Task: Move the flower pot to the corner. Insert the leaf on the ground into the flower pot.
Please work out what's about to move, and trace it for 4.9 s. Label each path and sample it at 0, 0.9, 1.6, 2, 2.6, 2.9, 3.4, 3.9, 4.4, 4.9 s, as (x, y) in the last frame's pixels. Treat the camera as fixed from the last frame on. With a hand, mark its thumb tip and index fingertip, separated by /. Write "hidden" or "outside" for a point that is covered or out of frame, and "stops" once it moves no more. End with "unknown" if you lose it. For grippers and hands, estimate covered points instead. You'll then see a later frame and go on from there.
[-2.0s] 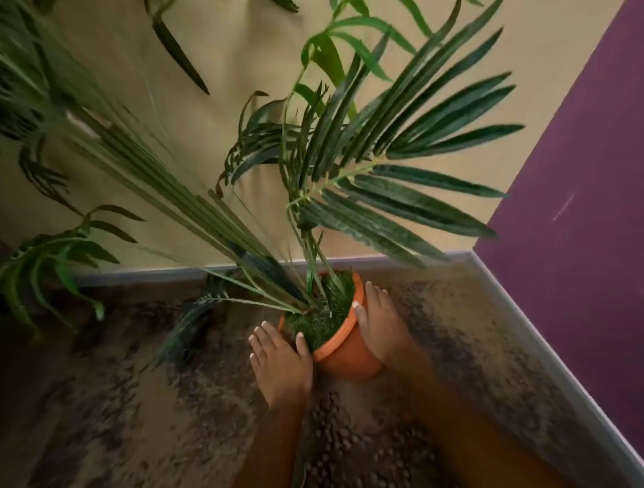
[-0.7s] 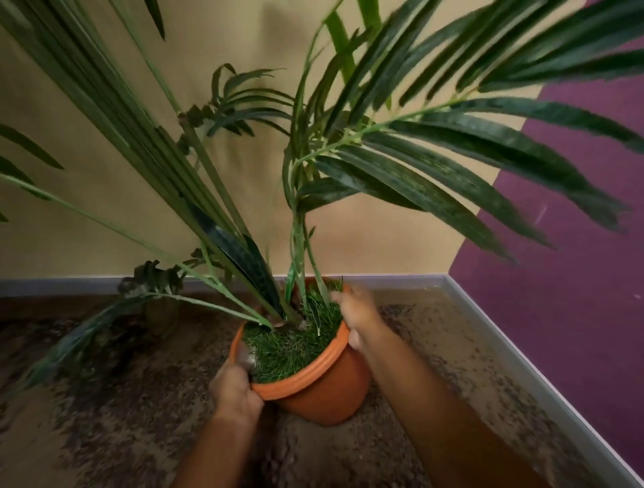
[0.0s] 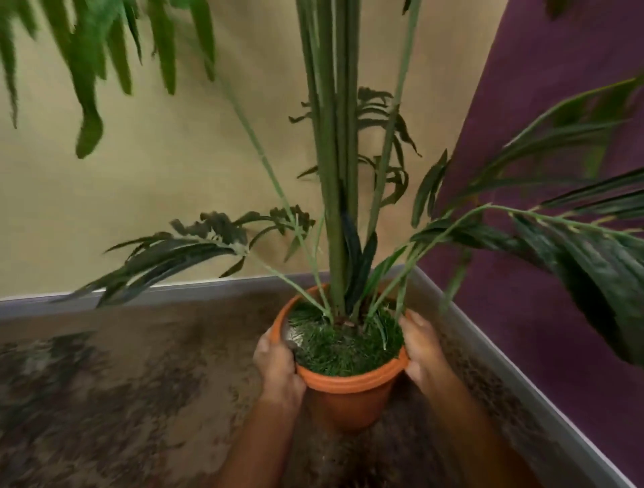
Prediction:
orange flower pot with palm plant: (342, 360) (348, 345) stops
long dark green leaf: hidden hidden hidden hidden outside outside outside outside (402, 433) (435, 342)
long dark green leaf: hidden hidden hidden hidden outside outside outside outside (397, 426) (432, 340)
left hand: (294, 335)/(295, 320) (304, 310)/(302, 302) (300, 303)/(300, 297) (308, 344)/(310, 332) outside outside outside outside (411, 450)/(416, 455) (360, 369)/(333, 316)
right hand: (383, 311)/(382, 306) (410, 327)/(417, 318) (402, 336)/(420, 322) (406, 342)/(422, 333) outside outside outside outside/(416, 478) outside/(405, 453) (447, 361)/(441, 334)

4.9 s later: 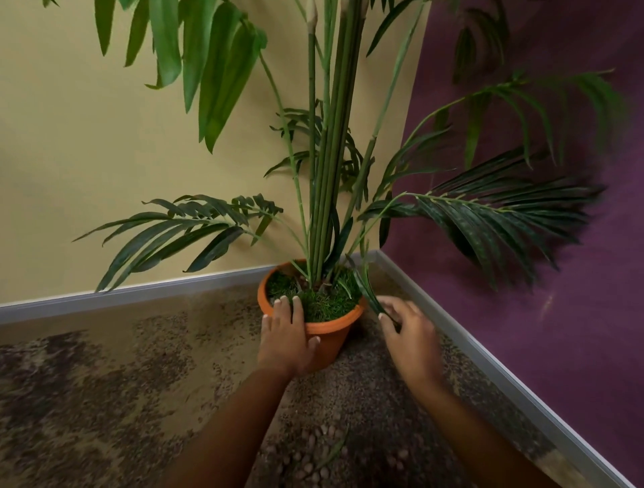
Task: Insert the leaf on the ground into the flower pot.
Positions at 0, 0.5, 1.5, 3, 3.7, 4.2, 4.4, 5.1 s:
long dark green leaf: (372, 299) (355, 279) (340, 278) (352, 291) stops
long dark green leaf: (369, 297) (353, 278) hidden hidden hidden hidden hidden hidden
bright green leaf: outside outside outside outside (202, 452) (241, 476) (263, 457) (294, 389)
small thin green leaf: (333, 452) (333, 452) (333, 452) (333, 452) (333, 452) (294, 425) (276, 436) (290, 383)
left hand: (318, 330)/(295, 290) (308, 353)/(297, 299) (311, 359)/(298, 300) (194, 486)/(184, 462) (218, 452)/(216, 458) (247, 437)/(249, 427) (261, 419)/(266, 410) (276, 378)/(278, 362)
right hand: (383, 313)/(379, 293) (362, 290)/(361, 271) (332, 291)/(342, 272) (325, 456)/(303, 426) (336, 442)/(315, 415) (303, 427)/(304, 428) (271, 427)/(270, 431) (288, 382)/(288, 373)

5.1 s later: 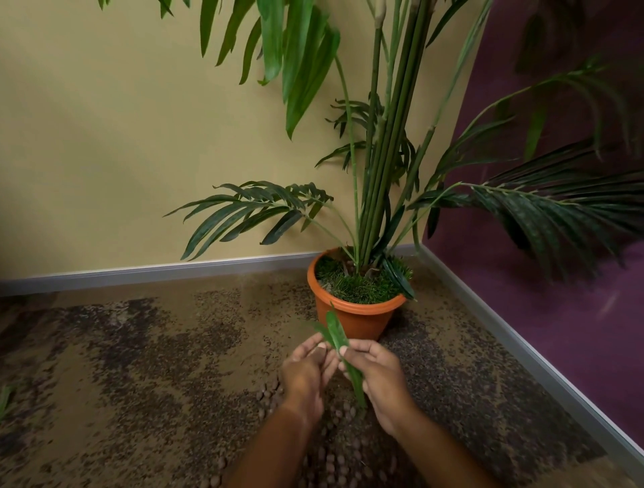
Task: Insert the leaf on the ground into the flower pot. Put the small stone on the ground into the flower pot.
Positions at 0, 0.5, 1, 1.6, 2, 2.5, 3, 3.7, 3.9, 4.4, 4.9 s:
bright green leaf: (346, 357) (338, 371) (344, 341) (324, 325) (316, 246) (323, 259) (330, 271) stops
small thin green leaf: (340, 354) (334, 367) (342, 339) (324, 324) (317, 246) hidden hidden hidden hidden hidden hidden
handful of brown clay pebbles: hidden hidden hidden hidden hidden hidden hidden (346, 411) (346, 411) (358, 411) (370, 411)
left hand: (326, 349)/(327, 336) (310, 332)/(319, 321) (339, 339)/(351, 337) (320, 314)/(330, 317) (315, 252)/(318, 254) (337, 257)/(347, 258) (328, 252)/(324, 239) (315, 352)/(316, 339) (325, 360)/(326, 359) (373, 413)/(368, 404) (376, 429)/(362, 426)
right hand: (338, 353)/(339, 345) (335, 379)/(336, 372) (349, 336)/(348, 333) (359, 339)/(353, 326) (405, 364)/(409, 354) (398, 364)/(408, 352) (397, 375)/(408, 356) (371, 383)/(374, 370) (356, 397)/(357, 385) (399, 434)/(405, 428) (408, 450)/(422, 448)

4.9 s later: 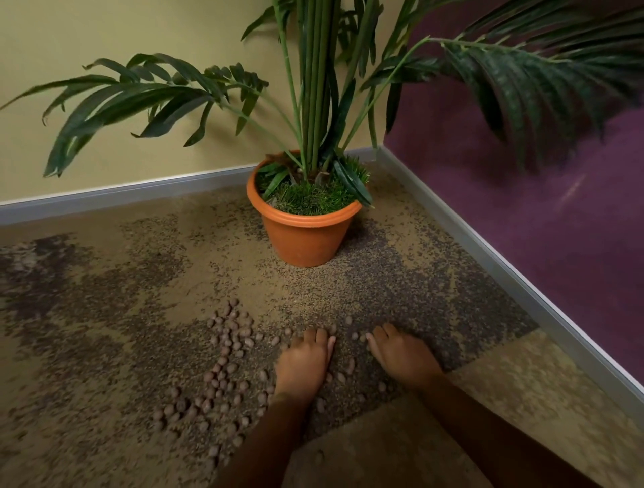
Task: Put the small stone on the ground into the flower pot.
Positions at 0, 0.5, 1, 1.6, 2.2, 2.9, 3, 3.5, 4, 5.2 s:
handful of brown clay pebbles: (327, 323) (340, 321) (321, 311) (271, 197) (285, 201) stops
left hand: (335, 337)/(321, 335) (311, 314)/(322, 315) (311, 301)/(327, 297) (246, 187)/(259, 184) (260, 219)/(289, 210) outside/(386, 427) outside/(389, 441) (380, 420)/(364, 392) (330, 363)/(320, 324) (319, 335)/(324, 359)
right hand: (366, 350)/(379, 347) (363, 290)/(344, 300) (334, 272)/(317, 284) (377, 314)/(369, 315) (398, 318)/(385, 317) (418, 416)/(423, 384) (416, 421)/(423, 389) (412, 382)/(428, 348) (336, 351)/(348, 314) (362, 339)/(374, 362)

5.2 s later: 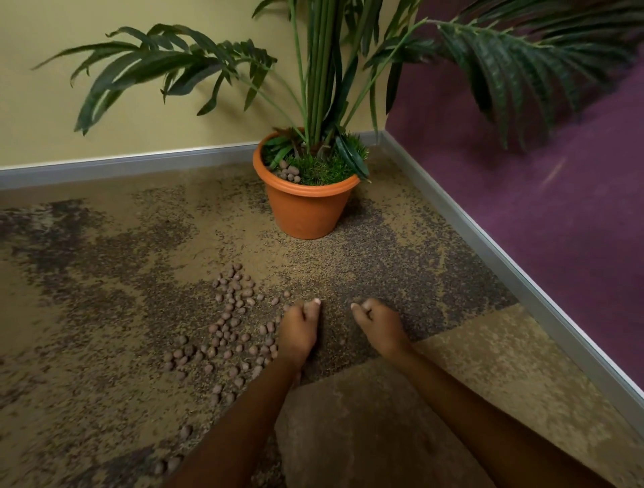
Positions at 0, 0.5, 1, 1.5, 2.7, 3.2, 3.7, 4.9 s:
handful of brown clay pebbles: hidden (335, 303) (312, 287) (286, 150) (275, 167) stops
handful of brown clay pebbles: hidden hidden hidden hidden hidden hidden (299, 331) (305, 213)
left hand: (314, 295)/(318, 316) (315, 295)/(332, 296) (311, 278)/(318, 275) (277, 136)/(296, 127) (283, 324)/(279, 332) (245, 344)/(238, 353) (284, 342)/(284, 330) (266, 195)/(279, 187)
right hand: (354, 303)/(364, 322) (347, 282)/(329, 284) (322, 269)/(307, 271) (364, 293)/(352, 290) (287, 403)/(292, 362) (263, 377)/(263, 352) (318, 346)/(321, 339) (332, 205)/(315, 195)

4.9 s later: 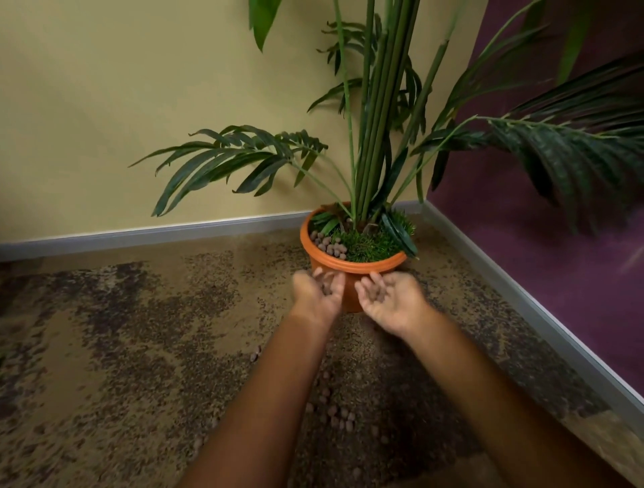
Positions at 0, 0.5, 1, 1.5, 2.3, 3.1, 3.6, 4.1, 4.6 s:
handful of brown clay pebbles: (350, 289) (342, 243) (334, 241) stops
handful of brown clay pebbles: hidden hidden hidden (346, 418) (345, 418) hidden hidden (365, 385) (353, 377)
left hand: (312, 272)/(327, 266) (299, 196)/(333, 207) (343, 344)/(331, 315) (335, 435)/(330, 425) (346, 396)/(349, 385) (359, 418)/(348, 420) (349, 393)/(339, 395) (332, 374)/(350, 371) (346, 363)/(358, 361)
right hand: (379, 283)/(361, 271) (371, 244)/(368, 232) (389, 364)/(379, 348) outside/(343, 442) (342, 442)/(349, 428) (375, 436)/(387, 431) (381, 402)/(391, 400) (370, 356)/(371, 364) (353, 352)/(351, 363)

